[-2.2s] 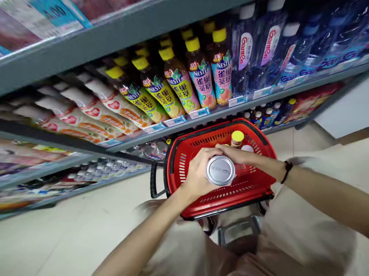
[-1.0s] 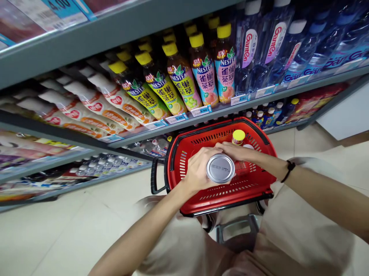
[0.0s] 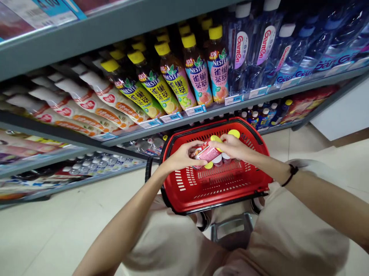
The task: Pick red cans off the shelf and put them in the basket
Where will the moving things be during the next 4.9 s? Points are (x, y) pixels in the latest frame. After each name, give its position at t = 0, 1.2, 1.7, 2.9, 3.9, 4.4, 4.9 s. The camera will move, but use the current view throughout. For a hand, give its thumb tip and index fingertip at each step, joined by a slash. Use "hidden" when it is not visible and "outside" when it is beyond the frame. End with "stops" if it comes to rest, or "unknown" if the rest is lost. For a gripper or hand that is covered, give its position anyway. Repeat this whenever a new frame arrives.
red can with yellow lid: (207, 151) (204, 160) (209, 163) (205, 164) stops
left hand: (207, 164)/(209, 146) (213, 164)/(207, 157) (195, 188)/(202, 174) (200, 160)/(197, 155) (204, 162)/(202, 156) (204, 164)/(203, 156) (205, 164)/(205, 157)
right hand: (207, 144)/(219, 147) (217, 160)/(219, 162) (215, 160)/(218, 162) (208, 143)/(207, 147) unknown

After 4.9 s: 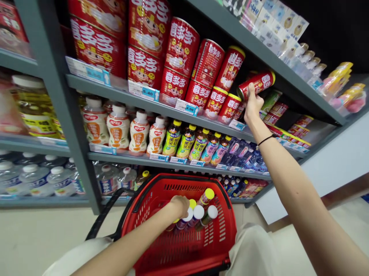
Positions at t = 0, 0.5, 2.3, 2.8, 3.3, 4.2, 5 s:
red can with yellow lid: (256, 84) hidden (210, 198) (204, 195) (195, 180) (210, 186) (210, 193)
left hand: (185, 217)/(185, 210) (196, 205)/(194, 198) (211, 213)/(217, 182) (207, 205)/(211, 177) (186, 163)/(183, 171) (205, 197)/(205, 195) (205, 205)/(203, 200)

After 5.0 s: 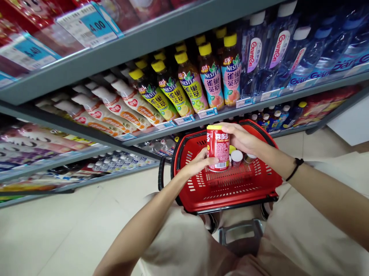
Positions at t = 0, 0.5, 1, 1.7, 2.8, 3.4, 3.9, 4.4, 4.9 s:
red can with yellow lid: (218, 148) (219, 149) (219, 149) (219, 149) (221, 140) (220, 140) (218, 144) (221, 147) (213, 148)
left hand: (219, 161)/(223, 151) (220, 161)/(224, 151) (221, 161)/(226, 152) (221, 160)/(226, 152) (209, 133)/(226, 148) (210, 137)/(224, 152) (210, 137)/(227, 147) (221, 143)/(227, 152) (226, 154)/(217, 141)
right hand: (220, 129)/(212, 131) (219, 130)/(213, 133) (219, 130)/(212, 132) (218, 129)/(213, 132) (226, 124)/(223, 133) (221, 121)/(216, 130) (221, 126)/(226, 137) (218, 125)/(225, 138) (213, 135)/(208, 129)

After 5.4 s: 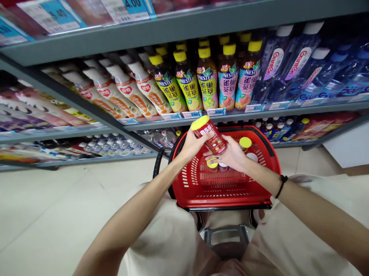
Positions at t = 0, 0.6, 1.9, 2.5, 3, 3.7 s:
left hand: (215, 132)/(210, 128) (188, 113)/(206, 120) (192, 113)/(205, 121) (194, 114)/(205, 122) (197, 115)/(206, 120) (201, 118)/(204, 123)
right hand: (222, 137)/(207, 144) (216, 141)/(206, 148) (216, 144)/(205, 151) (219, 138)/(210, 146) (222, 136)/(211, 147) (215, 143)/(224, 135)

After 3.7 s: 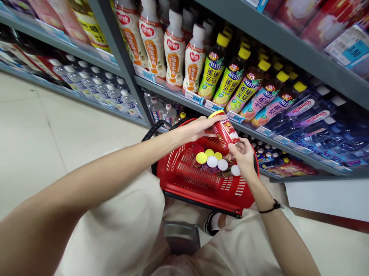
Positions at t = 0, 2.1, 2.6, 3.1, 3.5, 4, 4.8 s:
red can with yellow lid: (225, 131) hidden (188, 160) stops
red can with yellow lid: hidden hidden outside outside outside outside (220, 138)
right hand: (229, 144)/(235, 142) (230, 161)/(228, 155) (231, 161)/(230, 159) (231, 165)/(230, 162) (231, 164)/(229, 160) (229, 165)/(228, 162) (230, 140)/(223, 143)

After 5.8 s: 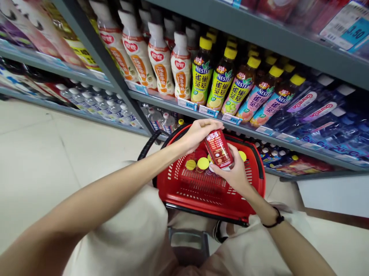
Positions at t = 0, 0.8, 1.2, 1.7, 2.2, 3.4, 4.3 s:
red can with yellow lid: (219, 148) (218, 149) (222, 147) (224, 148) (223, 152) (232, 152) (224, 155)
left hand: (224, 125)/(223, 126) (218, 128)/(227, 129) (211, 128)/(225, 123) (214, 129)/(230, 120) (219, 143)/(240, 134) (229, 138)/(233, 131) (226, 138)/(220, 144)
right hand: (209, 167)/(223, 144) (208, 170)/(225, 151) (211, 166)/(227, 153) (213, 168)/(230, 154) (211, 167)/(221, 152) (241, 146)/(219, 155) (227, 146)/(217, 162)

